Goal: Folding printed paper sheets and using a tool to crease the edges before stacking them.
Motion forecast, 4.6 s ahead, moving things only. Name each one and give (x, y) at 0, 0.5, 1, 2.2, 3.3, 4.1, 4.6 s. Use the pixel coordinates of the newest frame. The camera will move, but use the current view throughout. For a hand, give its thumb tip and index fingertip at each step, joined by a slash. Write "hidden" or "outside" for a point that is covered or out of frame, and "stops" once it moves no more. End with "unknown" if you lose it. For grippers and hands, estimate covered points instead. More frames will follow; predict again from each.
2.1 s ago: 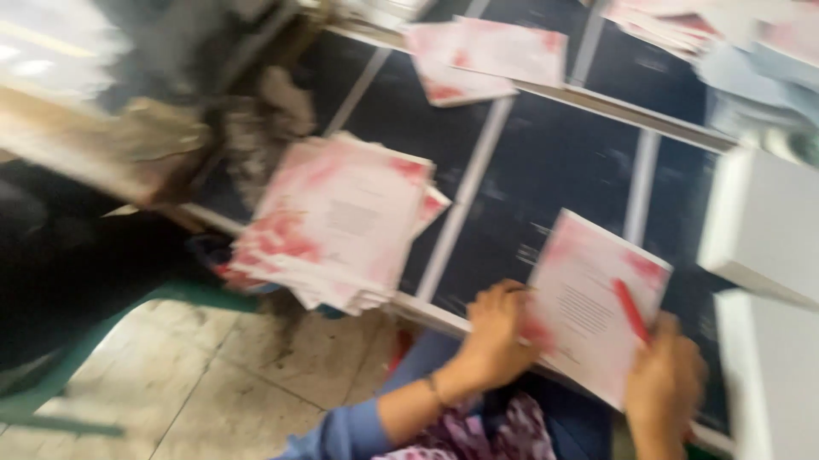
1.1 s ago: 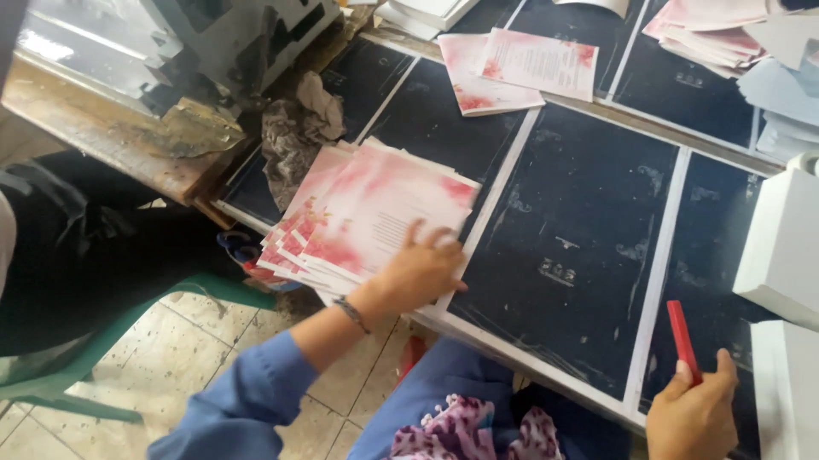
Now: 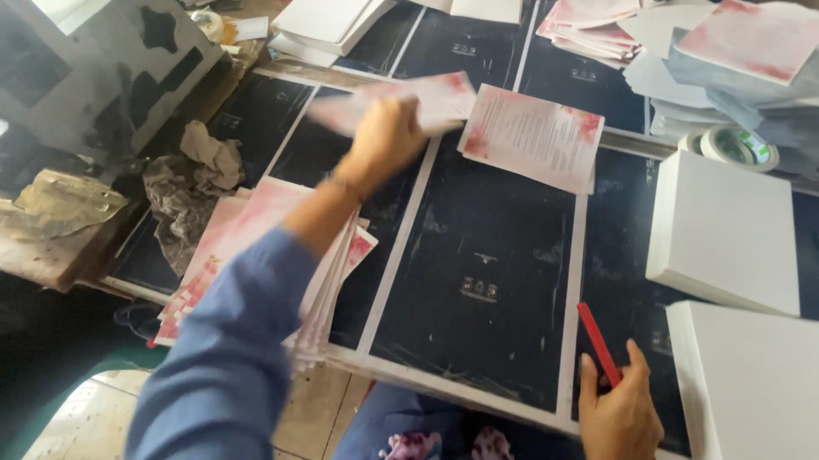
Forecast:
red creasing tool: (601, 348) (608, 418) (620, 454) (667, 431) outside (668, 410) (634, 370)
pink floral folded card: (371, 115) (481, 341) (514, 370) (536, 325) (503, 349) (488, 333) (497, 334)
pink floral folded card: (429, 97) (411, 199) stops
white insert sheet: (755, 383) (755, 383) (755, 383) (755, 383) (782, 396) (565, 353) (562, 355)
left hand: (407, 133)/(409, 135) (473, 421)/(468, 424) (550, 454)/(552, 444) (393, 340)/(408, 322) (431, 364)/(441, 344) (491, 391)/(491, 373) (485, 395)/(491, 377)
right hand: (585, 360)/(636, 344) (574, 404)/(569, 397) (582, 447)/(588, 444) (644, 450)/(637, 431) (810, 448)/outside (621, 393)/(640, 377) (601, 390)/(625, 379)

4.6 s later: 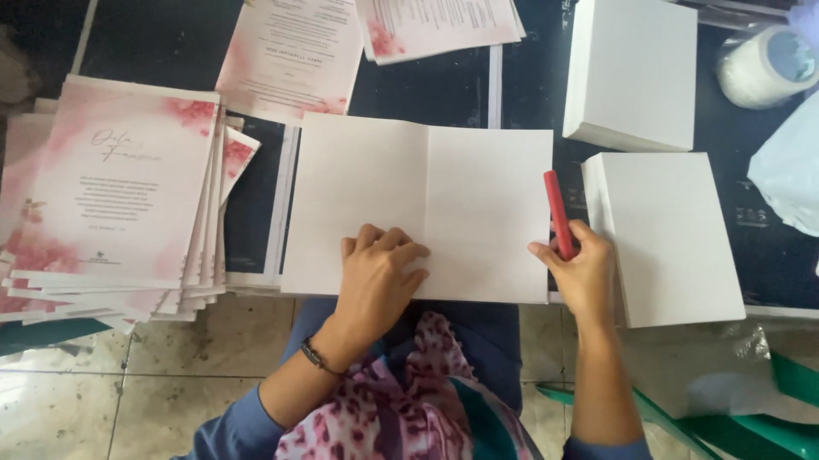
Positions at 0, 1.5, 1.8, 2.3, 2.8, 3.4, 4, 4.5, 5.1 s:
red creasing tool: (559, 220) (529, 247) (502, 228) (394, 192) (435, 230) (535, 202) (559, 216) stops
pink floral folded card: (420, 208) (455, 211) (460, 208) (460, 207) (454, 204) (461, 203) outside (115, 169) (115, 169)
left hand: (420, 275)/(423, 256) (478, 332)/(483, 273) (472, 364)/(497, 319) (469, 348)/(493, 322) (432, 321)/(453, 309) (500, 309)/(528, 287) outside (297, 152)/(302, 146) (328, 117)/(338, 115)
right hand: (530, 246)/(551, 231) (519, 280)/(534, 242) (518, 258)/(503, 235) (419, 203)/(434, 206) (465, 246)/(446, 224) (550, 225)/(543, 196) (563, 232)/(565, 206) stops

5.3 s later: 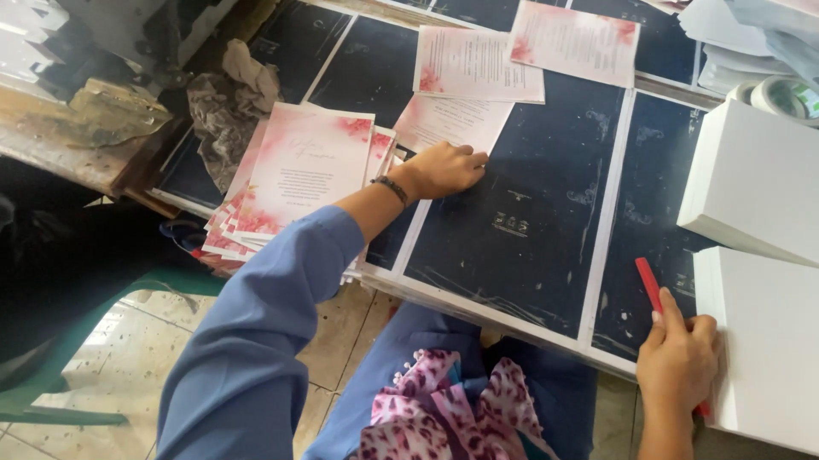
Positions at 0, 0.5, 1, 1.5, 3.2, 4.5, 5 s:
red creasing tool: (657, 300) (691, 293) (529, 254) (578, 244) outside (663, 307) (653, 304)
pink floral folded card: (453, 125) (502, 109) (539, 226) (550, 236) (530, 265) (517, 261) (515, 264)
white insert sheet: (772, 348) (772, 348) (772, 348) (772, 348) (796, 321) (578, 284) (574, 286)
left hand: (470, 168)/(472, 171) (482, 133)/(481, 131) (505, 277)/(507, 270) (516, 275)/(509, 255) (495, 277)/(505, 263) (505, 318)/(515, 296) (493, 370)/(508, 350)
right hand: (662, 320)/(665, 294) (680, 308)/(694, 310) (506, 277)/(518, 276) (562, 268)/(565, 265) outside (618, 322)/(642, 318) (618, 323)/(642, 317)

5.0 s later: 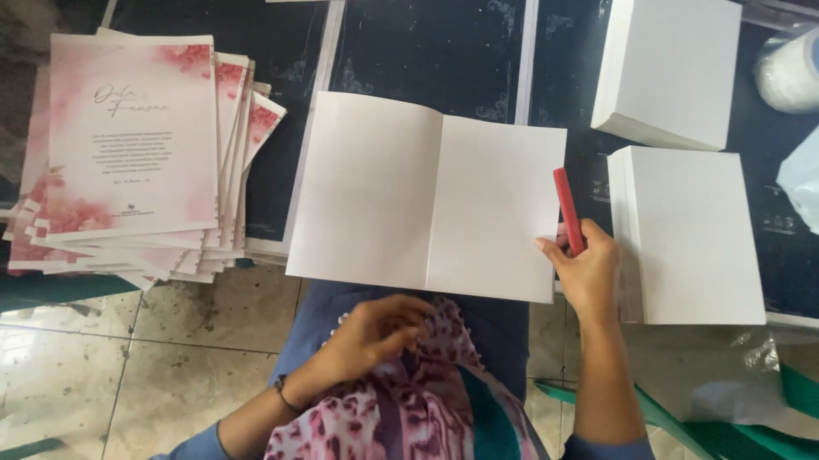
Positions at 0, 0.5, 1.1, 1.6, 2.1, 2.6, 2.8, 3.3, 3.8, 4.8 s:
red creasing tool: (569, 217) (566, 224) (590, 206) (466, 104) (524, 132) (565, 171) (577, 191) (573, 188) (581, 194) (411, 269)
pink floral folded card: (433, 198) (472, 200) (472, 194) (467, 197) (467, 201) (479, 195) (479, 170) (141, 107) (135, 132) (135, 132)
pink floral folded card: outside outside outside outside outside outside outside outside outside (437, 189)
white insert sheet: (495, 210) (518, 217) hidden hidden hidden hidden hidden hidden hidden hidden
left hand: (414, 328)/(427, 301) (461, 255)/(467, 211) (489, 344)/(520, 298) (483, 323)/(519, 302) (470, 339)/(513, 305) (472, 289)/(497, 221) (455, 247)/(477, 210) (146, 232)/(139, 168) outside (403, 271)/(391, 253)
right hand: (538, 243)/(560, 232) (539, 227)/(542, 233) (591, 230)/(592, 204) (481, 124)/(471, 108) (538, 159)/(520, 129) (580, 201)/(570, 176) (585, 208)/(585, 185) (583, 213)/(582, 188) (587, 211)/(600, 186) (427, 273)/(422, 260)

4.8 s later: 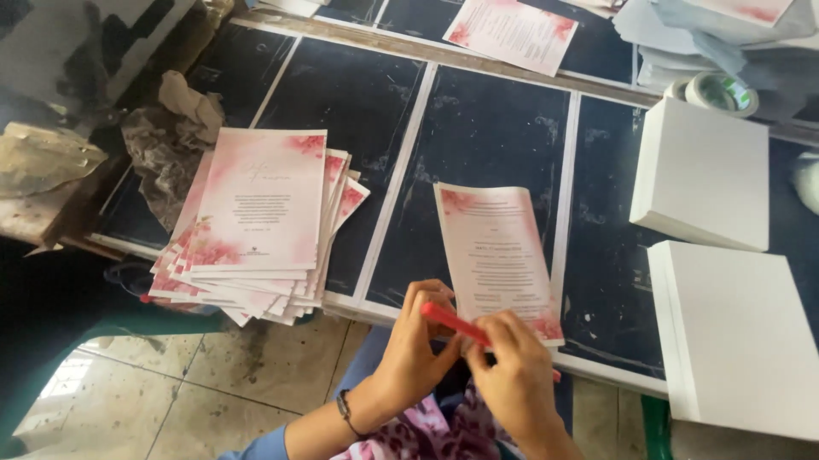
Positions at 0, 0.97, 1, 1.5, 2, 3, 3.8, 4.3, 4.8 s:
red creasing tool: (467, 330) outside outside outside (645, 334) (614, 307) (613, 307) (615, 292) (503, 193)
pink floral folded card: (498, 262) (485, 273) (485, 272) (488, 266) (479, 263) (486, 270) (525, 270) (517, 271) (516, 271)
white insert sheet: (745, 339) (735, 340) (735, 339) (745, 302) (551, 277) (549, 286) hidden hidden hidden
left hand: (461, 330)/(453, 312) (372, 296)/(375, 269) (372, 294)/(375, 268) (431, 301)/(438, 284) (470, 322)/(475, 301) (480, 349)/(494, 339) (527, 330)/(534, 281) (529, 405)/(559, 347) (525, 398)/(554, 382)
right hand: (481, 335)/(478, 323) (784, 359)/outside (785, 361)/outside (801, 370)/outside (599, 321)/(622, 299) (580, 326)/(602, 311) (579, 331)/(594, 306) (616, 319)/(620, 296) (522, 226)/(513, 203)

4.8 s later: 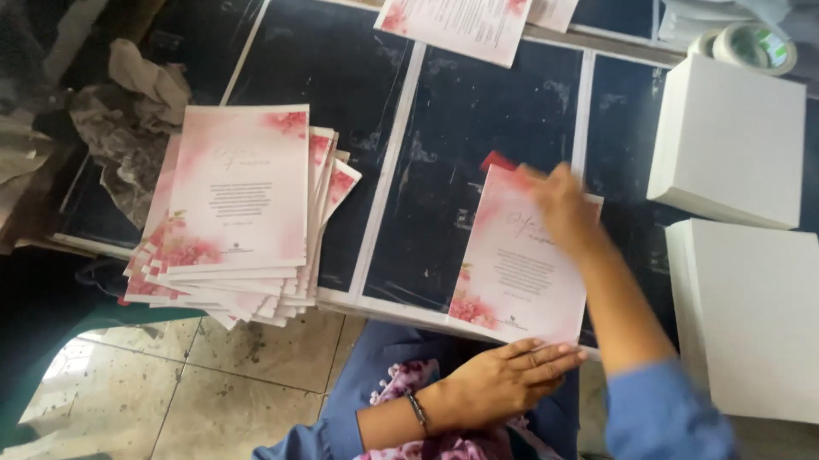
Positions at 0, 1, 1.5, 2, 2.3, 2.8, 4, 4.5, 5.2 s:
red creasing tool: (509, 170) (615, 240) (613, 254) (615, 262) (610, 258) (615, 262) (501, 66) (526, 108) (522, 101)
pink floral folded card: (525, 256) (523, 258) (520, 254) (523, 264) (517, 262) (524, 256) (243, 190) (242, 181) (234, 187)
pink floral folded card: hidden hidden hidden hidden hidden hidden (493, 50) (496, 44) (497, 88)
left hand: (538, 394)/(568, 376) (534, 383)/(553, 345) (561, 404)/(577, 316) (583, 241)/(574, 156) (615, 187)/(599, 103) (561, 381)/(588, 309) (237, 243)/(253, 218) (245, 235)/(257, 217) (276, 250)/(280, 228)
right hand: (530, 205)/(520, 181) (624, 270)/(625, 245) (619, 275)/(624, 252) (621, 279)/(625, 256) (621, 278)/(623, 252) (623, 280)/(622, 251) (502, 72)/(505, 59) (510, 126)/(527, 100) (525, 132)/(532, 138)

